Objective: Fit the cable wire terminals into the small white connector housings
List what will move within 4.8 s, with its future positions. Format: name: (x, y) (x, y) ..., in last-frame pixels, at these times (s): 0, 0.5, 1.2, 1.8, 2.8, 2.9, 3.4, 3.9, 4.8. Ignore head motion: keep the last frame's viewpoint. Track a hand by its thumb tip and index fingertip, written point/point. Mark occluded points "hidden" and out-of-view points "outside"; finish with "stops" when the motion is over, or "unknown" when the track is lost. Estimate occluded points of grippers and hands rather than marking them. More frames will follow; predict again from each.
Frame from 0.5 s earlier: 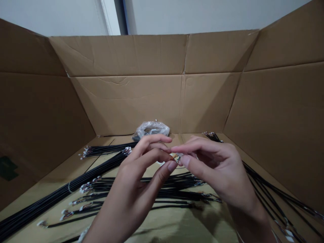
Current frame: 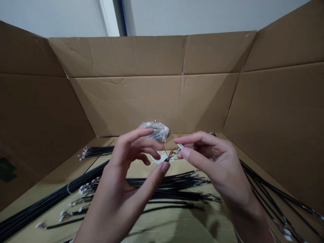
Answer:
black cable with colored wires and white connector: (168, 159) (163, 156) (162, 157) (162, 157) (162, 149) (162, 149) (153, 146) (161, 153) (169, 153)
left hand: (162, 162)/(156, 135) (160, 157)/(155, 133) (160, 159)/(156, 134) (160, 158)/(157, 135) (161, 155)/(173, 158) (161, 157)/(173, 155) (151, 158)/(170, 160) (155, 159)/(174, 169) (165, 161)/(177, 166)
right hand: (179, 151)/(174, 145) (181, 142)/(173, 138) (177, 153)/(176, 158) (176, 151)/(179, 156) (180, 148)/(184, 154) (180, 148)/(184, 155) (181, 147)/(187, 154) (177, 154)/(179, 149) (179, 150)/(179, 151)

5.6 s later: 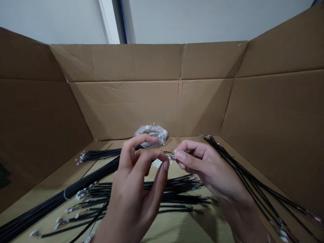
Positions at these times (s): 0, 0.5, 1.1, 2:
black cable with colored wires and white connector: (165, 155) (164, 156) (161, 159) (158, 163)
left hand: (159, 163)/(167, 159) (160, 164)/(168, 160) (155, 154)/(157, 149) (145, 156)/(153, 163)
right hand: (170, 152)/(179, 164) (171, 153)/(179, 165) (172, 152)/(177, 163) (172, 150)/(173, 158)

